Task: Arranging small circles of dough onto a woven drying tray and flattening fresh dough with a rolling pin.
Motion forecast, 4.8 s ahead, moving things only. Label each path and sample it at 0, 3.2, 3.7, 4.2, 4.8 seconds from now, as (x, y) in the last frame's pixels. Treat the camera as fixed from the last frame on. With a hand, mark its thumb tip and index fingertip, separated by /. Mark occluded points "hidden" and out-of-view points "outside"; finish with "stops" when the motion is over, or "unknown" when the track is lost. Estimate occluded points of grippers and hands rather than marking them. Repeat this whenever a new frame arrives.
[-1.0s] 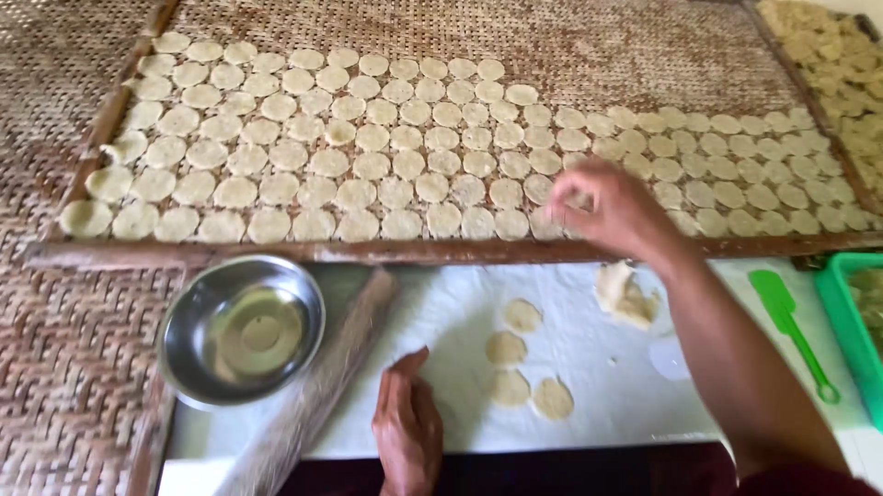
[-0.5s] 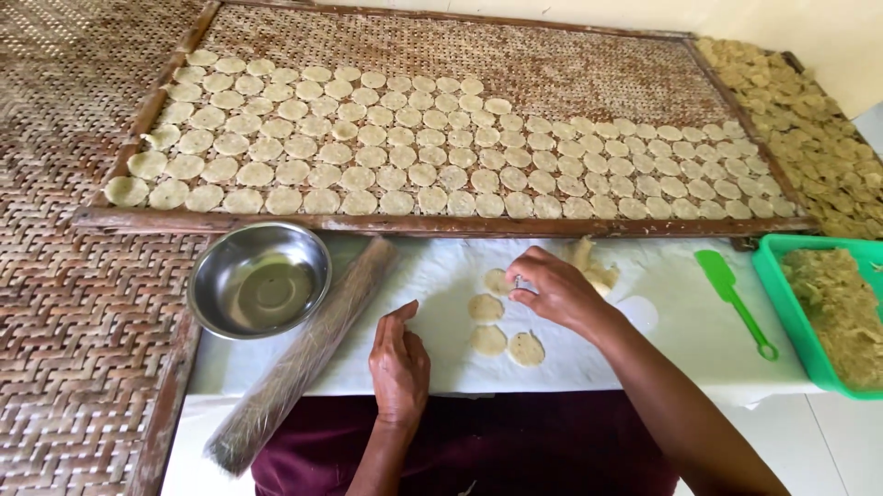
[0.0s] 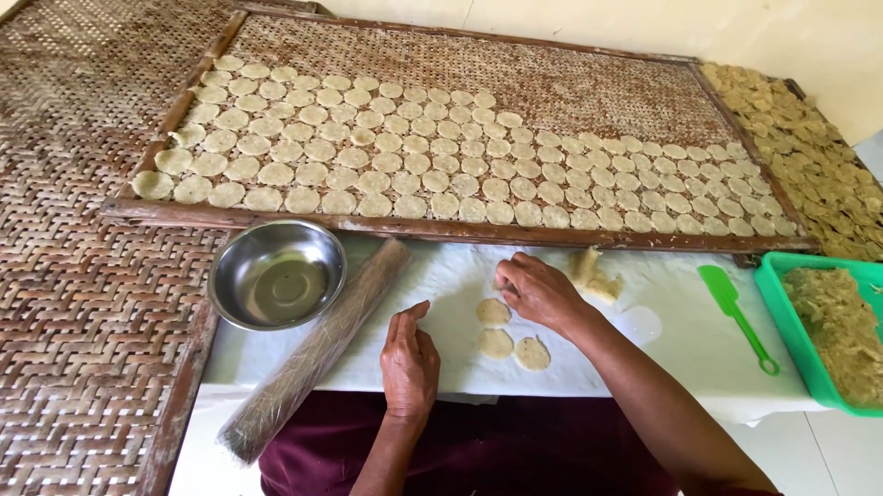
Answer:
small dough circle: (499, 281) (516, 102) stops
right hand: (504, 296)/(509, 288) (532, 95)/(528, 85) (543, 105)/(525, 82) (547, 128)/(532, 103) (495, 308)/(496, 300)

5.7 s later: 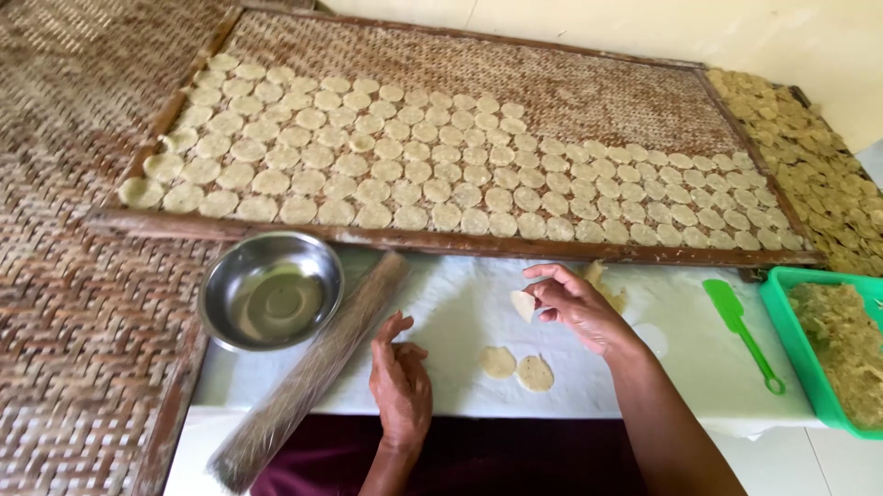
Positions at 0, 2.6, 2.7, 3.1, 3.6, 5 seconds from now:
small dough circle: (523, 303) (545, 121) (545, 120) (543, 123) (544, 116) (544, 116)
right hand: (538, 293)/(527, 277) (565, 115)/(559, 102) (567, 116)/(561, 102) (573, 124)/(558, 105) (574, 139)/(560, 110) (553, 363)/(542, 347)

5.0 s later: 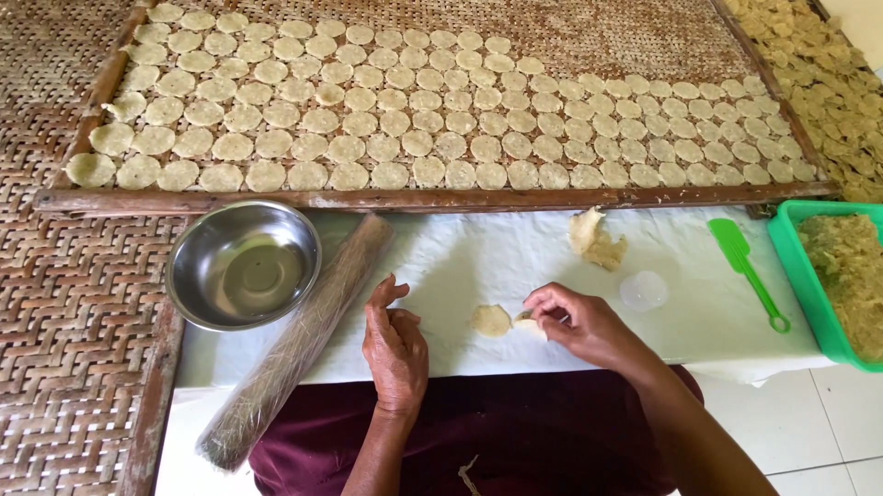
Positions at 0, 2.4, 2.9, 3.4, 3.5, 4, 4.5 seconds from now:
small dough circle: (528, 324) (528, 43) (527, 39) (518, 40) stops
right hand: (540, 322)/(529, 307) (542, 23)/(537, 19) (552, 38)/(537, 16) (529, 125)/(518, 102) (526, 209)/(516, 186) (479, 342)/(479, 320) (487, 317)/(468, 288)

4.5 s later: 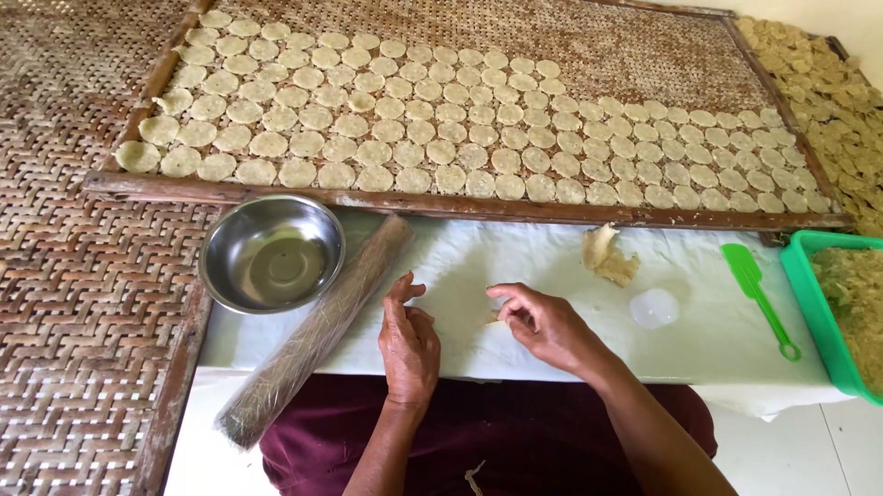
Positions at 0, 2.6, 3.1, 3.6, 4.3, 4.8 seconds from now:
small dough circle: (495, 318) (578, 91) (580, 90) (588, 91) stops
lump of dough: (608, 256) (608, 256) (608, 256) (608, 256) (610, 251) (638, 268)
right hand: (507, 322)/(491, 293) (595, 85)/(590, 69) (604, 102)/(588, 82) (634, 151)/(613, 133) (622, 246)/(622, 241) (651, 270)/(653, 260)

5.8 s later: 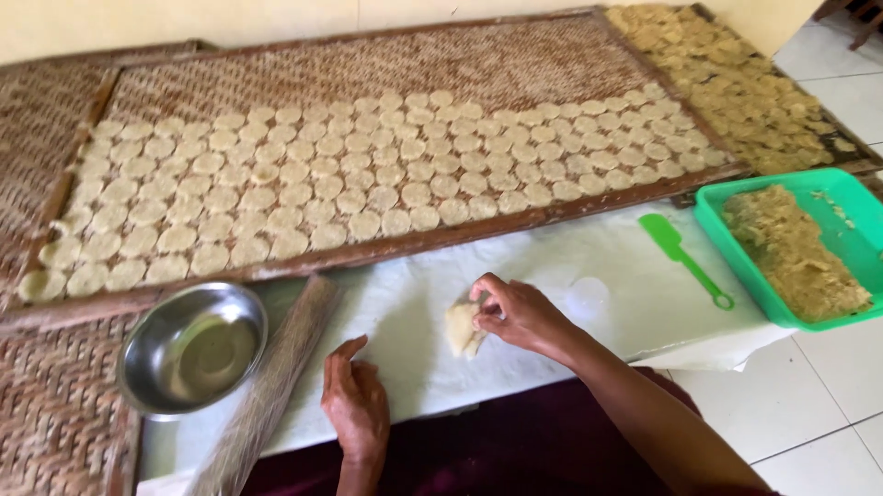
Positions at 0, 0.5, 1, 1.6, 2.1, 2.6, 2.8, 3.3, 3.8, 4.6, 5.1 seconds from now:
lump of dough: (464, 328) (471, 332) (473, 338) (473, 338) (473, 338) (473, 338) (473, 338) (473, 338) (473, 338) (474, 353) (476, 359)
plastic-wrapped rolling pin: (265, 393) (265, 393) (265, 393) (272, 406) (423, 341) (448, 368) (443, 336) (449, 332) (444, 340) (398, 303) (422, 329)
small white plastic cutter cup: (586, 298) (586, 298) (600, 291) (625, 281) stops
left hand: (359, 371)/(361, 342) (358, 378)/(363, 348) (304, 415)/(272, 376) (285, 454)/(244, 408) (426, 365)/(423, 318) (431, 349)/(411, 311) (422, 295)/(408, 247) (431, 298)/(418, 253) (451, 361)/(423, 303) (404, 343)/(352, 301) (428, 365)/(388, 311)
right hand: (475, 320)/(477, 299) (491, 322)/(493, 312) (595, 305)/(589, 286) (528, 302)/(516, 274) (481, 288)/(479, 284) (519, 308)/(508, 283) (501, 270)/(488, 244) (493, 274)/(487, 235) (510, 286)/(505, 250) (488, 350)/(486, 338) (503, 367)/(486, 351)

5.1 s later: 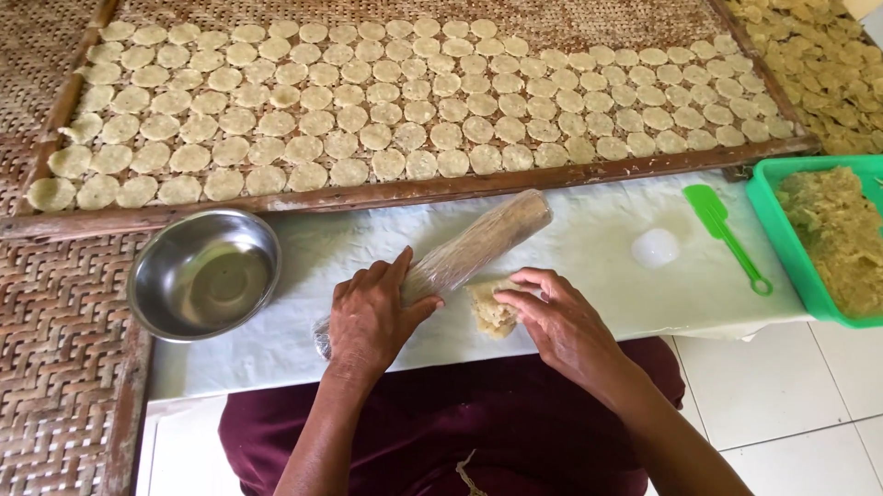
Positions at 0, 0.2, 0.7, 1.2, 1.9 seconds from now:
plastic-wrapped rolling pin: (435, 274) (435, 274) (448, 285) (465, 321) (424, 318)
left hand: (441, 309)/(405, 250) (439, 310)/(404, 251) (452, 320)/(419, 259) (457, 356)/(448, 289) (430, 350)/(403, 287)
right hand: (517, 320)/(502, 302) (546, 326)/(499, 305) (574, 297)/(549, 298) (582, 272)/(554, 237) (572, 263)/(561, 231)

